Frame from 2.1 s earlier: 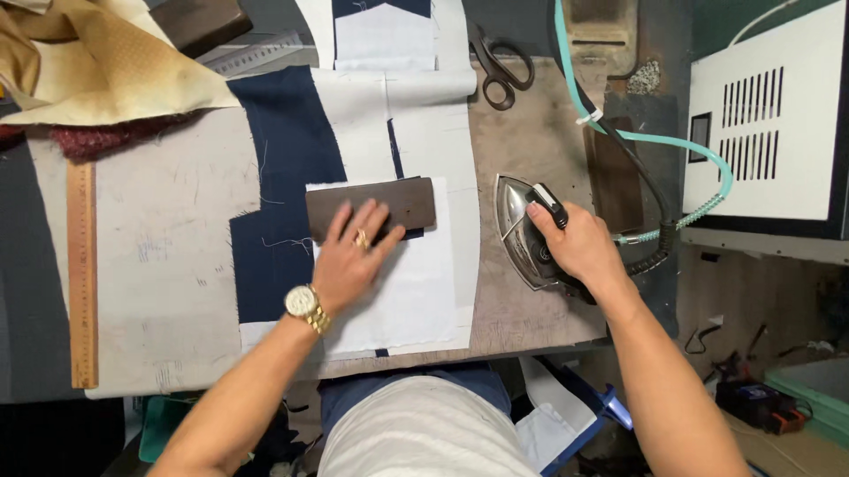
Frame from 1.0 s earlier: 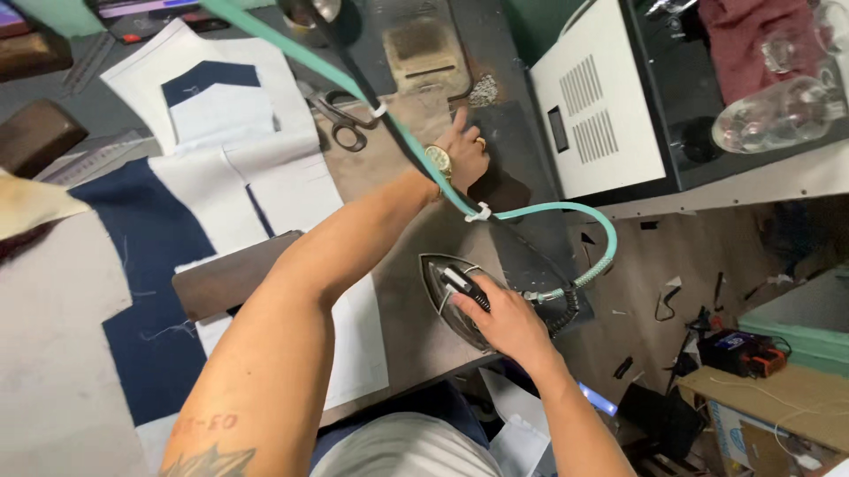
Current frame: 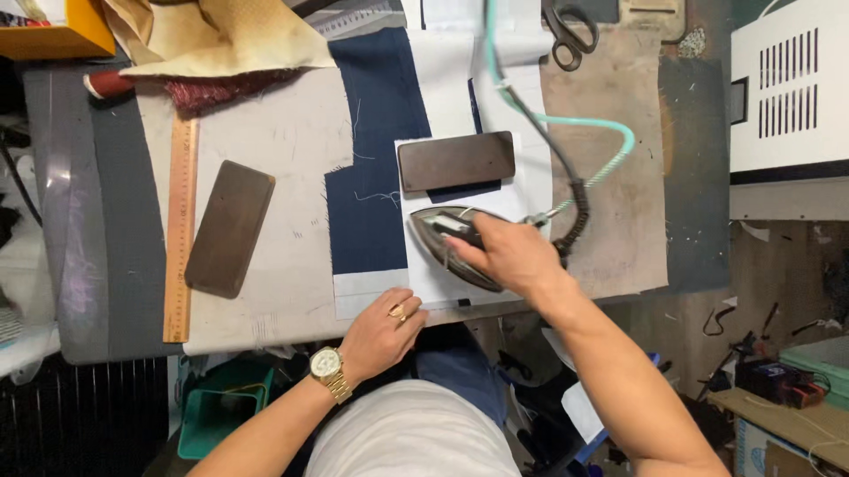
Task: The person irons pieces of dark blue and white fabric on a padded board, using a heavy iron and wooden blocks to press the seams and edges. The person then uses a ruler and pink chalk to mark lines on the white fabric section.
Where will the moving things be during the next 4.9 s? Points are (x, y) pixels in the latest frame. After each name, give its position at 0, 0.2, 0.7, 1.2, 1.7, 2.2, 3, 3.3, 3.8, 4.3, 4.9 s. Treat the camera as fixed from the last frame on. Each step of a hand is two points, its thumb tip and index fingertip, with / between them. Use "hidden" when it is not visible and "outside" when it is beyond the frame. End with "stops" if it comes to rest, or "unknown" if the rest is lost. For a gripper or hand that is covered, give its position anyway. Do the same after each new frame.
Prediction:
steam iron with black handle: (470, 246) (420, 236) (403, 313) (493, 264) (502, 217) (511, 290) (481, 231) (454, 234) (451, 240) (448, 278) (477, 266)
dark brown rectangular pressing block: (229, 228) (229, 228) (339, 233) (375, 298) (373, 292) (391, 256) (470, 315) (465, 313) (446, 320) (292, 256) (302, 246)
left hand: (418, 319)/(422, 308) (321, 261)/(323, 248) (345, 259)/(347, 228) (375, 318)/(388, 296) (368, 315)/(373, 292) (393, 277)/(384, 254) (466, 335)/(474, 311) (464, 335)/(471, 311) (449, 344)/(454, 321) (306, 271)/(286, 256) (315, 261)/(292, 241)
right hand: (453, 244)/(483, 238) (394, 231)/(427, 227) (370, 355)/(408, 339) (476, 276)/(506, 270) (488, 235)/(515, 226) (503, 339)/(523, 314) (463, 244)/(491, 233) (429, 240)/(460, 231) (433, 260)/(462, 251) (431, 319)/(461, 295) (456, 260)/(476, 258)

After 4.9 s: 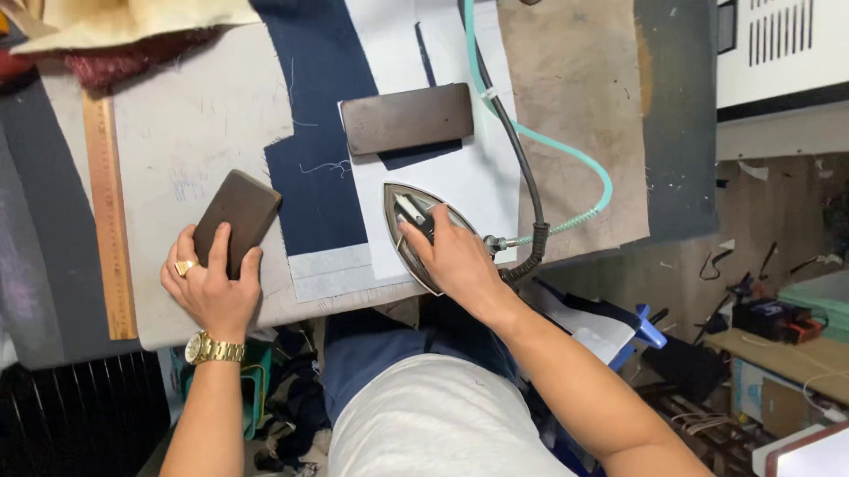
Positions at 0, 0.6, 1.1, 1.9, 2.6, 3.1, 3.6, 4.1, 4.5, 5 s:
steam iron with black handle: (430, 236) (431, 230) (430, 230) (432, 226) (465, 300) (487, 371) (557, 227) (488, 92) (498, 74) (501, 82)
gray-brown rectangular pressing block: (407, 118) (407, 118) (407, 118) (407, 118) (407, 118) (407, 118) (406, 115) (390, 125) stops
dark brown rectangular pressing block: (232, 231) (233, 230) (233, 230) (232, 229) (438, 206) (429, 239) (431, 228) stops
left hand: (259, 245)/(228, 226) (260, 247)/(231, 228) (259, 249)/(230, 227) (258, 248)/(228, 228) (425, 231)/(460, 203) (400, 258)/(447, 252) (414, 152)/(427, 117) (397, 157)/(405, 126) (398, 156)/(405, 126) (391, 160)/(407, 122)
right hand: (403, 231)/(430, 226) (409, 208)/(437, 219) (409, 207)/(436, 217) (415, 197)/(439, 212) (433, 293)/(450, 303) (457, 376)/(480, 383) (548, 219)/(551, 228) (478, 55)/(495, 85) (487, 34)/(509, 62) (491, 45)/(518, 71)

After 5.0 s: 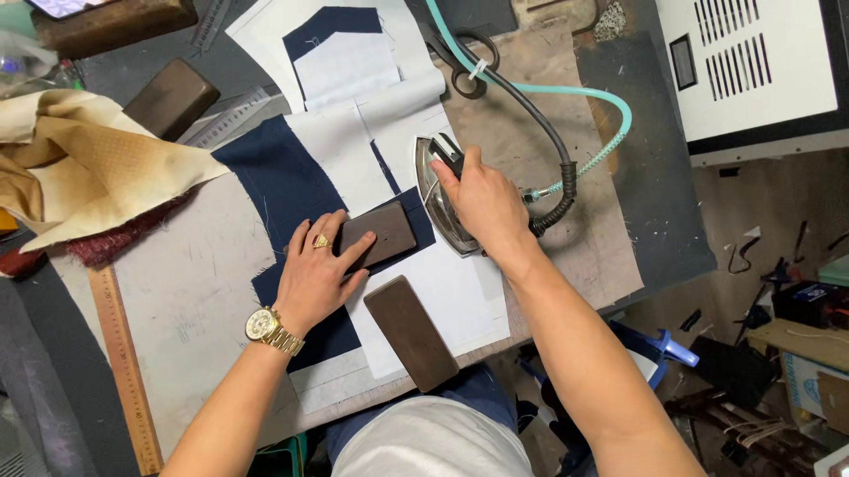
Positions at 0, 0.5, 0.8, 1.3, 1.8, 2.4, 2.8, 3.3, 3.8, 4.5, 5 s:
steam iron with black handle: (452, 192) (468, 182) (560, 195) (576, 267) (357, 376) (319, 270) (317, 265) (297, 277) (318, 278) (319, 264) (318, 265)
gray-brown rectangular pressing block: (353, 240) (413, 228) (463, 186) (463, 186) (463, 186) (463, 186) (463, 186) (463, 186) (463, 186) (463, 186) (471, 189)
left hand: (366, 268)/(374, 233) (398, 239)/(433, 228) (435, 193)/(477, 197) (279, 211)/(288, 194) (285, 274)/(297, 249) (223, 237)/(236, 216) (211, 233)/(220, 211) (204, 234)/(216, 211) (203, 233)/(217, 211) (294, 137)/(311, 139) (455, 176)/(488, 166)
right hand: (434, 166)/(468, 175) (451, 157)/(482, 162) (552, 165)/(573, 183) (580, 245)/(594, 273) (362, 360)/(376, 367) (273, 255)/(307, 276) (262, 248)/(294, 266) (242, 264)/(275, 275) (268, 274)/(304, 288) (263, 251)/(296, 270) (260, 251)/(292, 273)

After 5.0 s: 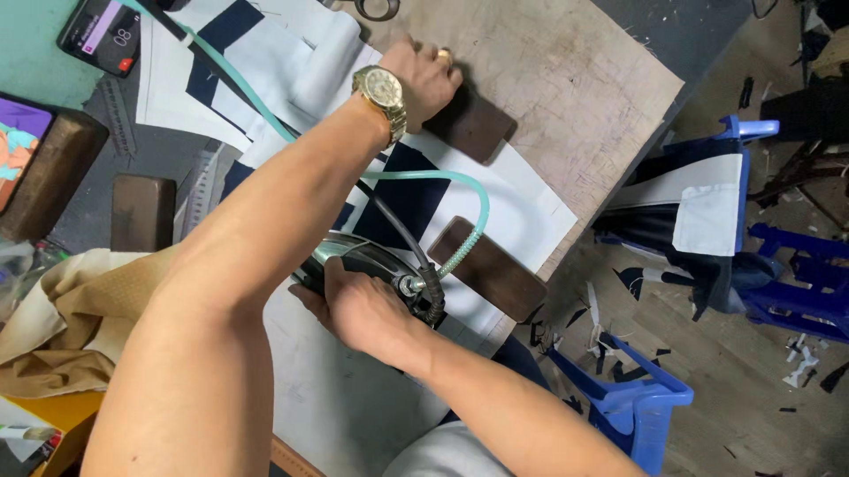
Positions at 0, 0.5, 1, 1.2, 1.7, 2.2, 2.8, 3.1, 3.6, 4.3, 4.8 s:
steam iron with black handle: (358, 270) (352, 286) (361, 350) (418, 389) (569, 136) (535, 6) (546, 5) stops
gray-brown rectangular pressing block: (448, 106) (178, 268) (365, 246) (350, 278) (298, 302) (262, 258) stops
long wooden ruler: (292, 461) (292, 461) (292, 461) (292, 461) (292, 461) (292, 461) (254, 451) (273, 463) (305, 425) (314, 410) (233, 297)
pink tailor's chalk: hidden hidden hidden hidden hidden hidden hidden hidden hidden (279, 206) (486, 156)
scorched tan pressing cloth: (82, 321) (82, 321) (82, 321) (82, 321) (82, 321) (82, 321) (91, 335) (154, 422) (178, 400) stops
left hand: (425, 105)/(449, 71) (192, 325)/(145, 244) (332, 271)/(361, 225) (338, 272)/(357, 251) (315, 332)/(267, 301) (255, 345)/(237, 337) outside outside outside (337, 467)/(327, 453) (213, 264)/(198, 257)
right hand: (299, 291)/(340, 292) (296, 309)/(338, 306) (310, 405)/(350, 377) (387, 444)/(424, 401) (566, 115)/(598, 136) (546, 52)/outside (140, 303)/(103, 269) (150, 438)/(161, 434) (29, 322)/(29, 315) (285, 202)/(271, 199) (483, 164)/(475, 166)

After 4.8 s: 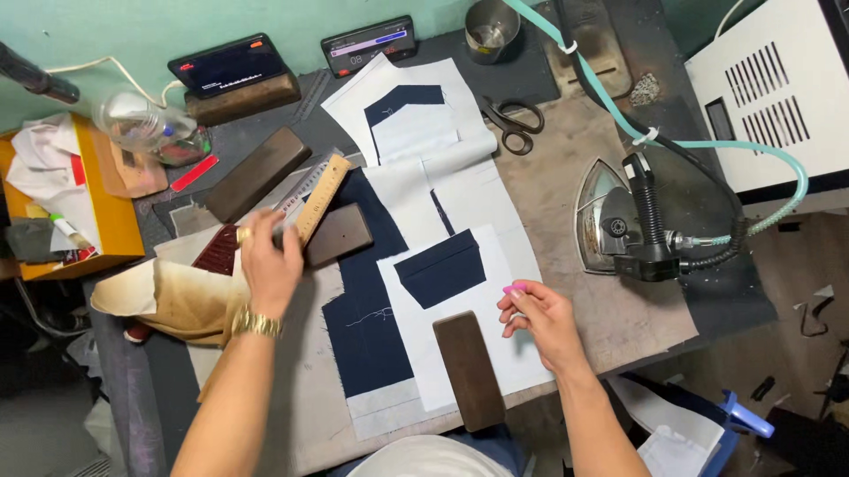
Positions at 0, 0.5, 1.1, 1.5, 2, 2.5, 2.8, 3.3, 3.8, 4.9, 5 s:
long wooden ruler: (283, 254) (281, 237) (281, 237) (272, 259) (334, 292) (353, 292) (354, 290) (354, 289) (285, 322) (276, 327) (275, 328)
pink tailor's chalk: (516, 288) (511, 276) (514, 277) (516, 276) (511, 268) (497, 251) (491, 247) (480, 236) (473, 278) (401, 284) (401, 285)
left hand: (287, 225)/(283, 214) (269, 100)/(263, 85) (277, 190)/(272, 175) (283, 266)/(262, 255) (360, 284)/(360, 267) (378, 286)/(383, 270) (378, 286)/(382, 269) (379, 286)/(382, 270) (306, 321)/(308, 305) (298, 323)/(302, 307) (298, 323)/(302, 307)
right hand: (510, 291)/(504, 288) (506, 279)/(501, 279) (509, 278)/(504, 283) (509, 277)/(508, 277) (512, 269)/(516, 263) (499, 251)/(506, 247) (492, 247)/(498, 243) (480, 241)/(482, 237) (473, 284)/(475, 281) (401, 289)/(403, 288) (401, 289)/(403, 287)

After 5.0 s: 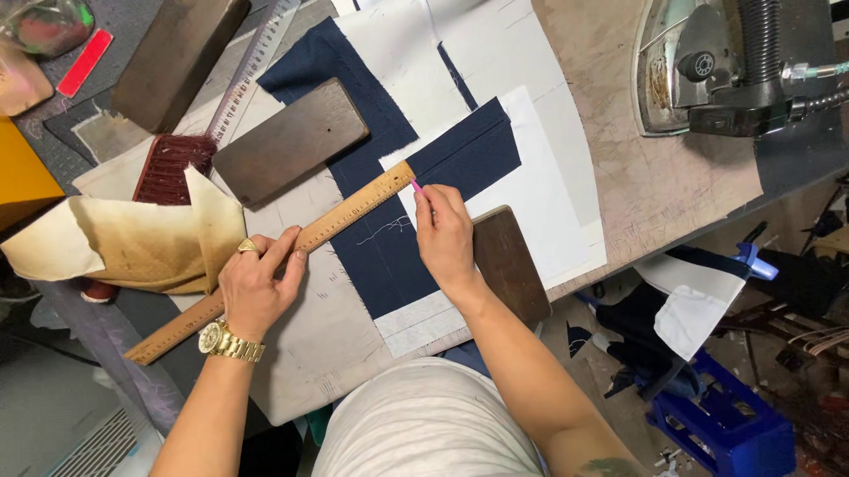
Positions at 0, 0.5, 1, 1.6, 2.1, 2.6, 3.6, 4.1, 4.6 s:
dark brown rectangular pressing block: (508, 269) (508, 269) (507, 269) (382, 297) (269, 323) stops
long wooden ruler: (272, 264) (273, 259) (351, 283) (315, 353) (484, 241) (536, 199) (537, 195) stops
pink tailor's chalk: (418, 188) (415, 182) (545, 250) (387, 324) (610, 212) (628, 199) (556, 136) (515, 95) (525, 142)
left hand: (298, 253)/(298, 233) (295, 248)/(292, 229) (384, 288)/(359, 272) (340, 328)/(314, 338) (502, 261)/(492, 260) (538, 218)/(527, 207) (542, 215)/(531, 205) stops
right hand: (419, 193)/(421, 190) (417, 189)/(417, 188) (547, 256)/(545, 258) (398, 317)/(401, 321) (611, 216)/(606, 212) (631, 199)/(615, 199) (555, 142)/(553, 136) (513, 95)/(528, 114) (529, 146)/(528, 160)

